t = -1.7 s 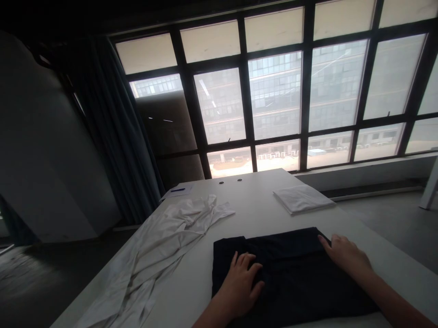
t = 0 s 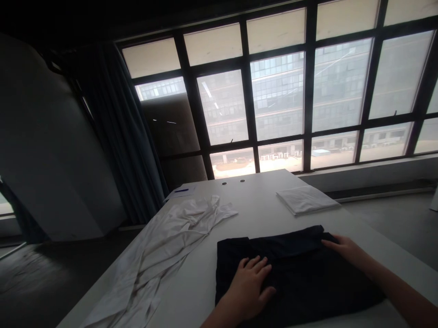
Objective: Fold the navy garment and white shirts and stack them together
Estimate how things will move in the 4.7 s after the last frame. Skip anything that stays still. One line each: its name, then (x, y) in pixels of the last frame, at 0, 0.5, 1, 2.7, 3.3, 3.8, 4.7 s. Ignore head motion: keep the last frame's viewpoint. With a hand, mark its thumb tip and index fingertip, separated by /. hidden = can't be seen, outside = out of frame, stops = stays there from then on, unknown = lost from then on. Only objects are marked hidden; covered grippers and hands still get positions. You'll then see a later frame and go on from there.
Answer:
navy garment: (292, 273) (290, 271) (291, 275) (255, 275) (256, 277) stops
left hand: (277, 291)/(275, 265) (278, 295)/(278, 269) (278, 294)/(276, 264) (243, 242)/(244, 235) (231, 241)/(226, 244) (227, 237)/(224, 246) (226, 241)/(224, 240)
right hand: (322, 239)/(318, 242) (319, 236)/(319, 243) (324, 246)/(321, 218) (255, 239)/(244, 216) (226, 292)/(216, 262) (263, 230)/(263, 233) (261, 234)/(261, 233)

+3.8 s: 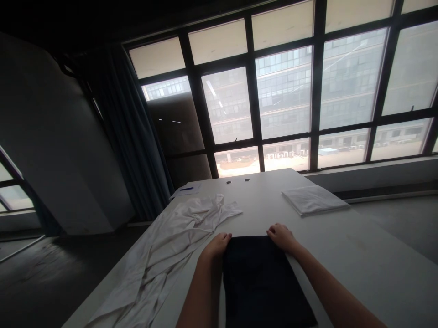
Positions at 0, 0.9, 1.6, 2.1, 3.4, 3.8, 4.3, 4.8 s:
navy garment: (262, 280) (262, 278) (261, 278) (264, 276) (259, 272) stops
left hand: (232, 236)/(229, 244) (231, 240)/(229, 239) (231, 239)/(228, 237) (248, 237)/(247, 239) (233, 238)/(227, 247) (230, 238)/(227, 243) (233, 237)/(230, 234) (229, 231)/(229, 235)
right hand: (268, 230)/(269, 233) (267, 234)/(266, 232) (226, 327)/(218, 311) outside (283, 235)/(284, 245) (279, 235)/(280, 243) (279, 233)/(278, 239) (278, 233)/(277, 225)

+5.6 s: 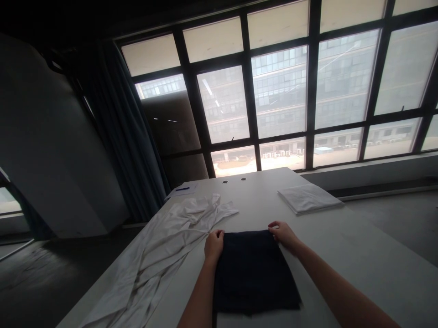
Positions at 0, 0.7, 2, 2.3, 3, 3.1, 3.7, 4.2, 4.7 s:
navy garment: (254, 270) (254, 268) (254, 267) (254, 268) (254, 267) (254, 269) (254, 269) (251, 265) (251, 252)
left hand: (223, 232)/(224, 233) (222, 232)/(222, 231) (223, 231)/(224, 234) (223, 232)/(224, 233) (253, 252)/(252, 236) (253, 253)/(250, 236) (229, 269)/(226, 249) (258, 326)/(257, 270) (250, 298)/(251, 263)
right hand: (270, 228)/(268, 228) (272, 228)/(272, 227) (271, 229)/(270, 230) (271, 230)/(269, 230) (254, 249)/(251, 236) (255, 249)/(254, 234) (271, 260)/(271, 241) (260, 314)/(244, 269) (258, 293)/(248, 259)

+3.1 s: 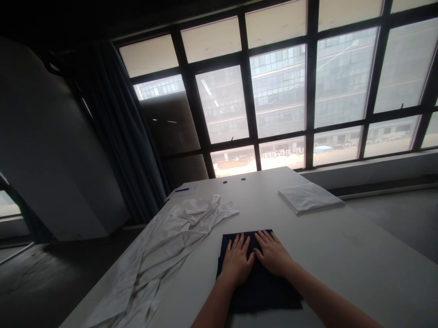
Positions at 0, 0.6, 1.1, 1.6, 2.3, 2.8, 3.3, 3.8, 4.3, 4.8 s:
navy garment: (255, 269) (255, 270) (252, 266) (252, 253) (253, 249) (255, 247) (254, 247) (249, 260) (275, 267) (271, 269)
left hand: (254, 253)/(251, 236) (230, 269)/(226, 250) (260, 327)/(258, 270) (251, 298)/(252, 263) (240, 289)/(248, 267) (241, 279)/(249, 269) (240, 281)/(245, 267) (222, 268)/(218, 253) (218, 257)/(217, 244) (244, 303)/(253, 272)
right hand: (256, 249)/(255, 234) (273, 260)/(272, 241) (262, 315)/(245, 269) (259, 294)/(249, 259) (265, 281)/(253, 258) (266, 282)/(253, 262) (269, 262)/(256, 258) (268, 257)/(261, 257) (284, 236)/(283, 231) (292, 255)/(279, 244)

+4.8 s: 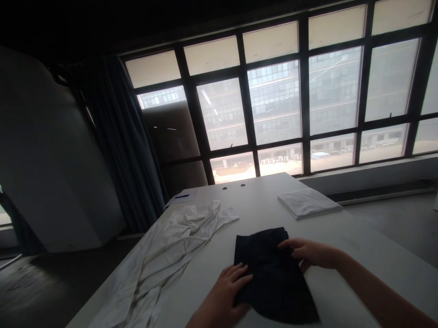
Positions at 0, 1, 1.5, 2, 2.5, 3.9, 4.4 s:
navy garment: (272, 272) (258, 256) (272, 248) (322, 221) (302, 192) (306, 200) (306, 200)
left hand: (247, 310)/(255, 277) (231, 278)/(232, 254) (234, 275)/(231, 254) (234, 276)/(233, 257) (234, 277)/(234, 259) (234, 278)/(234, 263) (204, 250)/(203, 244)
right hand: (293, 258)/(280, 249) (284, 258)/(271, 254) (290, 235)/(289, 235) (310, 190)/(313, 191) (310, 197)/(309, 199) (265, 263)/(266, 246) (261, 261)/(260, 246)

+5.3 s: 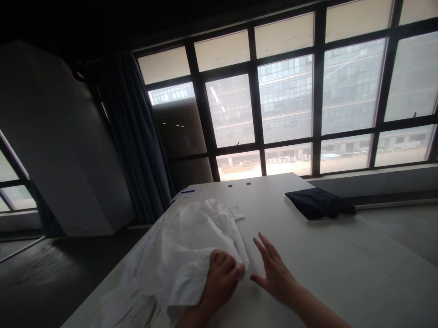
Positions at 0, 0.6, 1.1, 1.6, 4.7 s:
crumpled white shirt: (202, 251) (222, 256) (243, 239) (243, 253) (240, 254)
left hand: (237, 271)/(244, 268) (255, 296)/(263, 283) (222, 247)/(222, 251) unknown
right hand: (260, 270)/(256, 240) (272, 247)/(265, 241) unknown

